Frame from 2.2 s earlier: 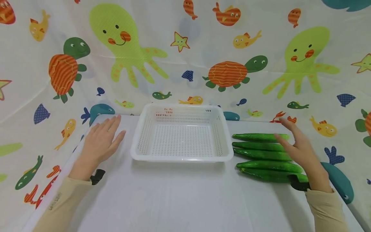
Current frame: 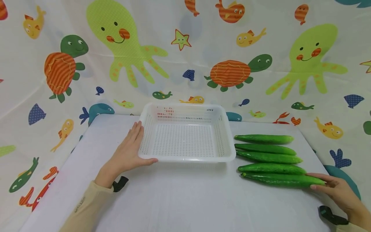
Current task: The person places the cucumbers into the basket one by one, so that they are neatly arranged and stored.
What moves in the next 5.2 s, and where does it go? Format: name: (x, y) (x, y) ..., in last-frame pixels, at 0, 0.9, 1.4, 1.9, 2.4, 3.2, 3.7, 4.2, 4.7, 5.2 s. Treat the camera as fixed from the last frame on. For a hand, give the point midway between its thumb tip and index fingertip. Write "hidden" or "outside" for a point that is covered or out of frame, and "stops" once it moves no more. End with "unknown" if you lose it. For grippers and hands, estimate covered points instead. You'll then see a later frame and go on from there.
green cucumber: (282, 180) (281, 139) (244, 100) (195, 95) (184, 117) (183, 124) stops
right hand: (304, 181) (309, 143) (273, 104) (219, 93) (200, 111) (200, 121) (217, 97) (272, 94) (310, 139) (295, 168)

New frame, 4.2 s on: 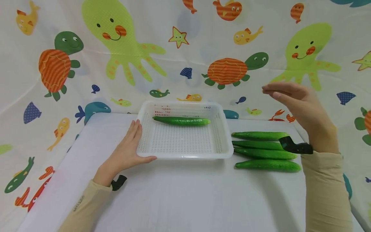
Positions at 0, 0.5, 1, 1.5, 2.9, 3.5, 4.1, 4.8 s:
green cucumber: (268, 165) (268, 165) (268, 165) (268, 165) (262, 104) (192, 104) (179, 122) (181, 129)
right hand: (269, 92) (305, 135) (290, 163) (286, 168) (288, 105) (213, 100) (194, 116) (201, 115)

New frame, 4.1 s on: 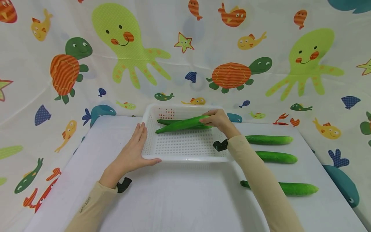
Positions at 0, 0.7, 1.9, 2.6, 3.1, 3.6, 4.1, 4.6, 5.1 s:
green cucumber: (184, 124) (185, 132) stops
green cucumber: (287, 189) (287, 189) (287, 189) (273, 172) (279, 154) (282, 129) (237, 94) (189, 111) (182, 131)
right hand: (198, 119) (205, 118) (298, 160) (288, 174) (298, 156) (304, 129) (261, 95) (203, 105) (195, 125)

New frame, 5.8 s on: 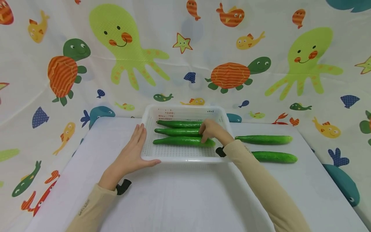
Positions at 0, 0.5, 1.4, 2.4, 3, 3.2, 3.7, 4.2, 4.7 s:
green cucumber: (269, 157) (269, 157) (269, 157) (267, 155) (272, 153) (274, 148) (283, 129) (260, 107) (208, 111)
right hand: (198, 137) (220, 114) (306, 125) (279, 157) (285, 153) (291, 150) (305, 134) (282, 111) (229, 111)

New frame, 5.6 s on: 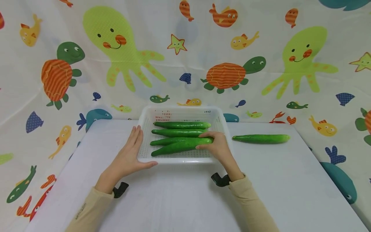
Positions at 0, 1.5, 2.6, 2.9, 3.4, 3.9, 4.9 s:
green cucumber: (183, 145) (183, 154) stops
green cucumber: (261, 139) (261, 139) (258, 137) (258, 138) (259, 140) (262, 138) (269, 133)
right hand: (195, 142) (258, 112) (273, 140) (271, 146) (270, 148) unknown

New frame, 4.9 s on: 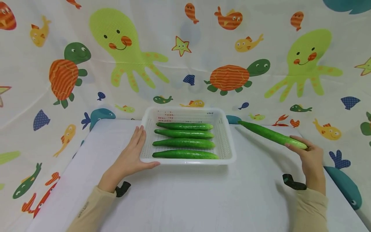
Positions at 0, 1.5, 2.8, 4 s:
green cucumber: (272, 135) (200, 122) (183, 148) (182, 148)
right hand: (287, 139) (219, 123) (200, 141) (196, 150)

